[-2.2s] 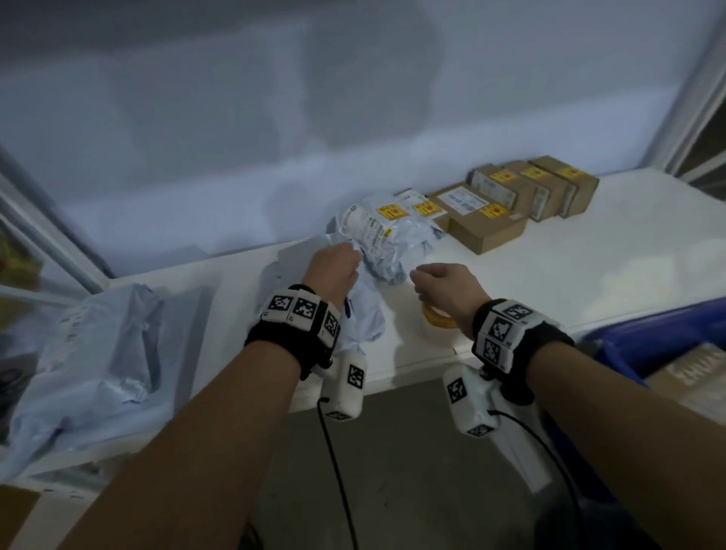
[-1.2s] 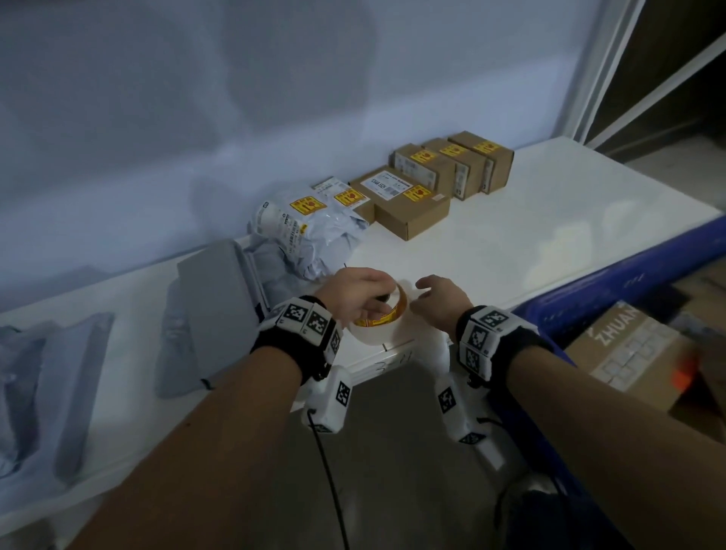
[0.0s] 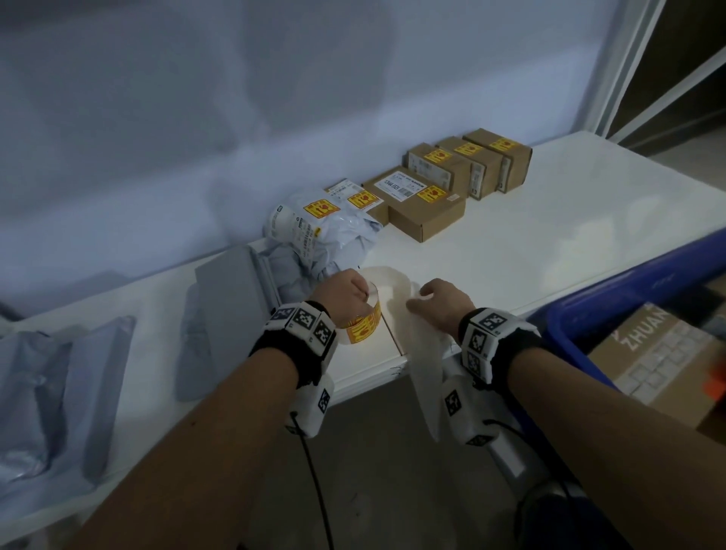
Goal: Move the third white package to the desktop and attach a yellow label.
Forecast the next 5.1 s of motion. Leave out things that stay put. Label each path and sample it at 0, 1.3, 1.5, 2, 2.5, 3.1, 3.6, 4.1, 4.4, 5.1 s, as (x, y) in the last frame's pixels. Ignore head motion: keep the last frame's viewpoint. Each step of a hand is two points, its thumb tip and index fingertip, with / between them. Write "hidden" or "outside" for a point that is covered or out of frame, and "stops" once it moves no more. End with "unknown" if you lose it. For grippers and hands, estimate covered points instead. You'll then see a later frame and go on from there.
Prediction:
roll of yellow labels: (363, 316) (352, 306) (353, 307) (353, 308) (353, 308) (353, 306) (357, 305) (358, 304) (355, 301) (355, 296)
left hand: (372, 309)/(367, 293) (334, 325)/(340, 319) (333, 327)/(342, 322) (331, 326)/(336, 319) (331, 318)/(337, 316) (343, 318)/(346, 317) (356, 313)/(348, 312) (350, 320)/(343, 302) (346, 303)/(342, 303) (343, 317)/(354, 294)
right hand: (409, 301)/(422, 294) (357, 302)/(358, 307) (358, 308)/(357, 315) (360, 322)/(358, 317) (364, 318)/(358, 319) (353, 323)/(365, 317) (371, 315)/(389, 292) (380, 309)/(381, 302) (363, 328)/(360, 323) (380, 312)/(380, 310)

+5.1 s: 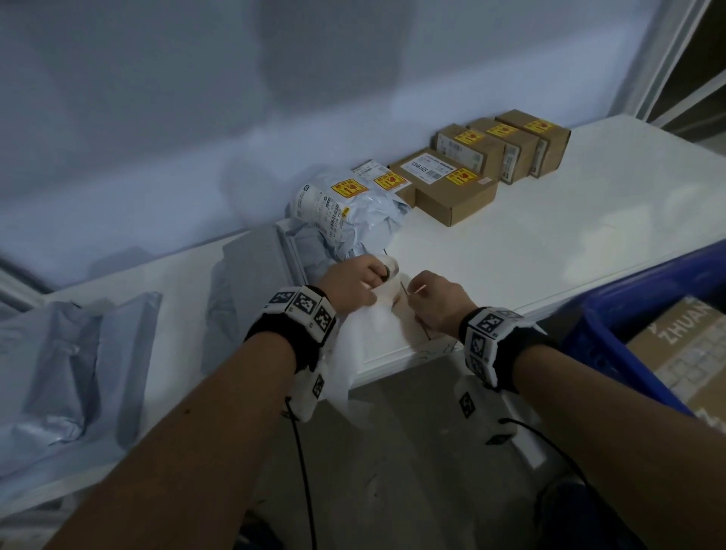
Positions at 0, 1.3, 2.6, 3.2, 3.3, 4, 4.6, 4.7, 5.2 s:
left hand: (372, 299)/(382, 276) (386, 309)/(383, 299) (406, 315)/(386, 313) (373, 305)/(385, 292) (377, 306)/(388, 289) (381, 303)/(394, 289) (369, 298)/(379, 286) (363, 295)/(374, 282) (372, 287)/(375, 265)
right hand: (409, 295)/(408, 293) (406, 295)/(401, 284) (384, 291)/(374, 297) (388, 301)/(404, 292) (379, 298)/(405, 292) (388, 299)/(403, 302) (414, 303)/(422, 299) (426, 303)/(432, 297) (418, 301)/(414, 292)

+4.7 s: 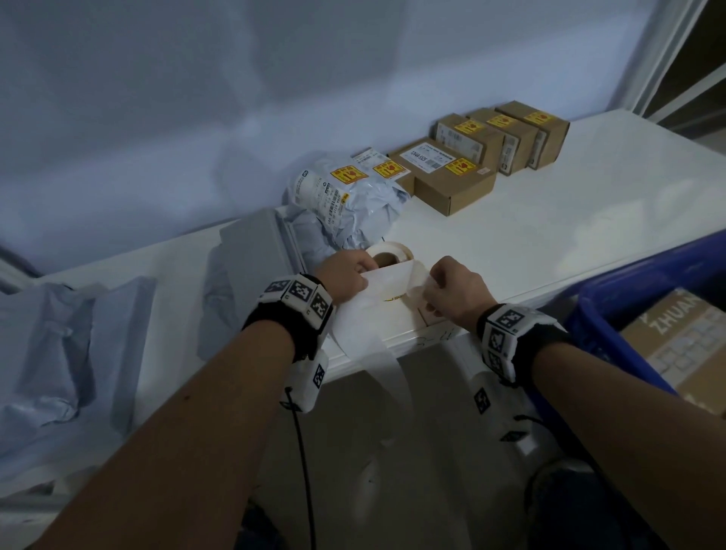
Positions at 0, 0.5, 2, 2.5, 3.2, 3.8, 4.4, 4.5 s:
box-shaped white package: (256, 255) (256, 255) (256, 255) (256, 255) (265, 279) stops
yellow fragile label: hidden hidden (248, 292) (244, 289) (266, 281) (269, 281) (275, 283) (275, 283)
left hand: (362, 281)/(372, 268) (371, 273)/(374, 251) (245, 305)/(254, 298) (227, 284)/(226, 263) (259, 295)/(233, 258) (271, 295)/(233, 249) (260, 288)/(239, 253) (264, 294)/(239, 253)
right hand: (424, 289)/(430, 284) (417, 286)/(414, 277) (243, 274)/(247, 262) (253, 278)/(258, 278) (267, 277)/(277, 271) (273, 282)/(281, 268) (269, 279)/(298, 260) (264, 278)/(298, 258)

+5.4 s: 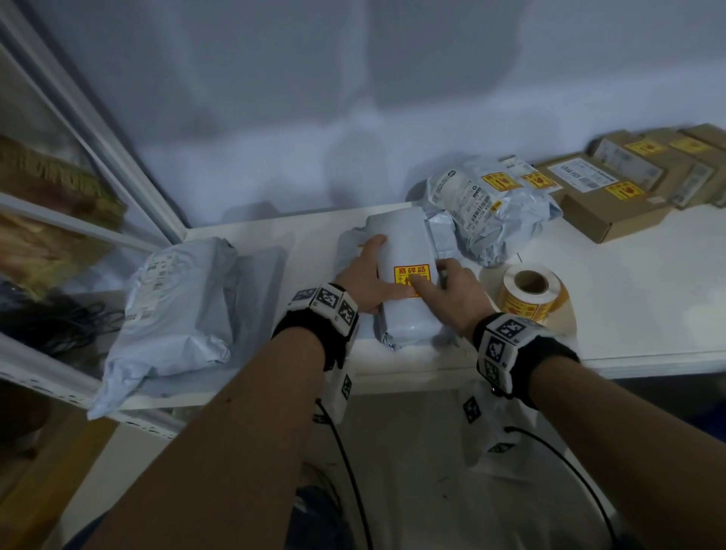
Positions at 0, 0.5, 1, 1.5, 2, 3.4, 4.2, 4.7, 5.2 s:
box-shaped white package: (405, 274) (405, 274) (405, 260) (424, 235) (454, 205) (583, 214) (597, 247) (579, 255) (571, 260)
yellow fragile label: (412, 278) (412, 280) (410, 263) (433, 235) (467, 203) (621, 205) (643, 246) (619, 260) (610, 262)
left hand: (418, 290)/(383, 240) (404, 266)/(388, 275) (396, 243)/(403, 270) (411, 210)/(427, 239) (449, 177)/(448, 199) (601, 172)/(598, 204) (635, 226)/(580, 217) (605, 233)/(577, 259) (599, 235)/(567, 264)
right hand: (411, 275)/(433, 265) (416, 269)/(436, 270) (419, 248)/(416, 270) (450, 222)/(440, 236) (491, 192)/(462, 213) (668, 187)/(612, 222) (671, 241)/(635, 256) (644, 257)/(617, 270) (641, 260)/(616, 280)

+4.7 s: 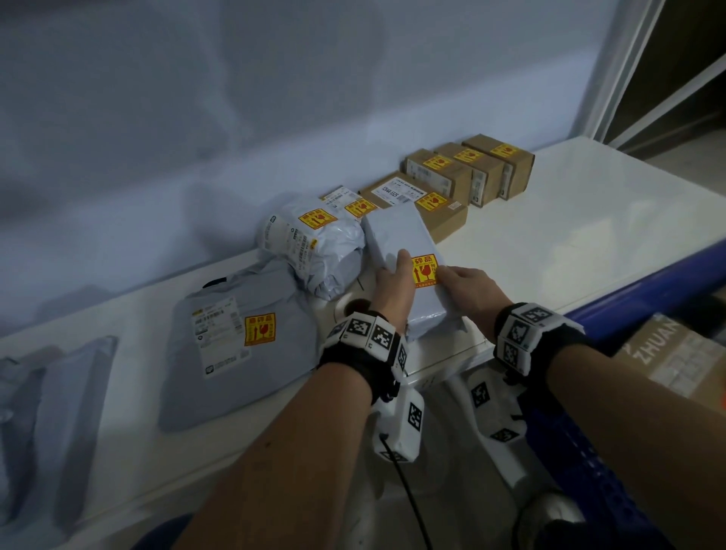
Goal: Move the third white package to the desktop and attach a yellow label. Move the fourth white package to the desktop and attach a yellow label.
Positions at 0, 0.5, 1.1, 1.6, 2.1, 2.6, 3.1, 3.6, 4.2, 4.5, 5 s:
bulky wrinkled white package: (14, 437) (14, 437) (14, 437) (14, 437) (14, 437) (14, 437) (27, 421) (35, 414) (122, 334) (190, 311) (227, 322)
left hand: (405, 250)/(407, 272) (406, 251)/(405, 277) (398, 243)/(416, 272) (279, 236)/(305, 261) (13, 337)/(91, 356) outside outside outside outside/(51, 364) (98, 322)/(147, 326) (171, 317)/(194, 334)
right hand: (435, 266)/(424, 281) (436, 268)/(431, 287) (437, 261)/(437, 287) (325, 250)/(337, 250) (72, 342)/(89, 372) outside/(6, 436) outside outside (84, 362)/(101, 372) (173, 324)/(188, 337) (236, 343)/(250, 341)

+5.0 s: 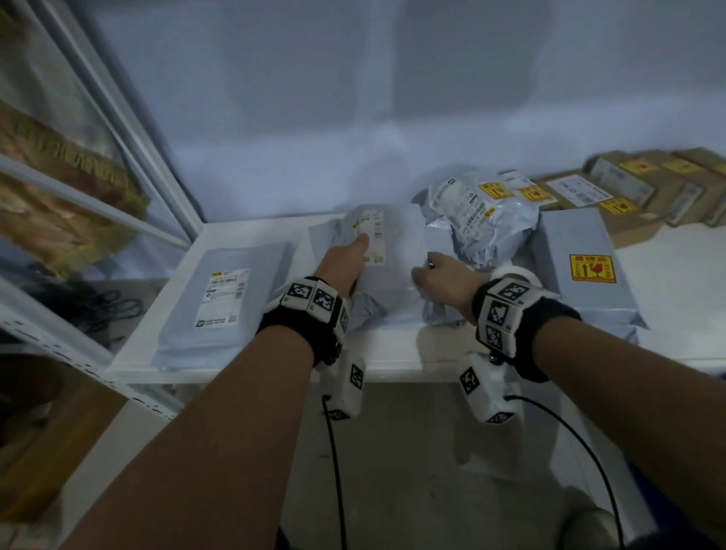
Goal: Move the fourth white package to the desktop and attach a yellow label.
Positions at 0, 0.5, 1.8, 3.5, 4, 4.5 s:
roll of yellow labels: (516, 278) (516, 278) (514, 293) (498, 277) (510, 271) (506, 273)
left hand: (370, 234)/(373, 256) (366, 229)/(372, 254) (490, 275)/(496, 272) (539, 292)/(538, 284) (525, 297)/(519, 301) (504, 300)/(503, 303)
right hand: (413, 272)/(418, 277) (415, 283)/(419, 286) (538, 277)/(525, 279) (552, 264)/(541, 277) (541, 281)/(534, 285) (533, 289)/(526, 292)

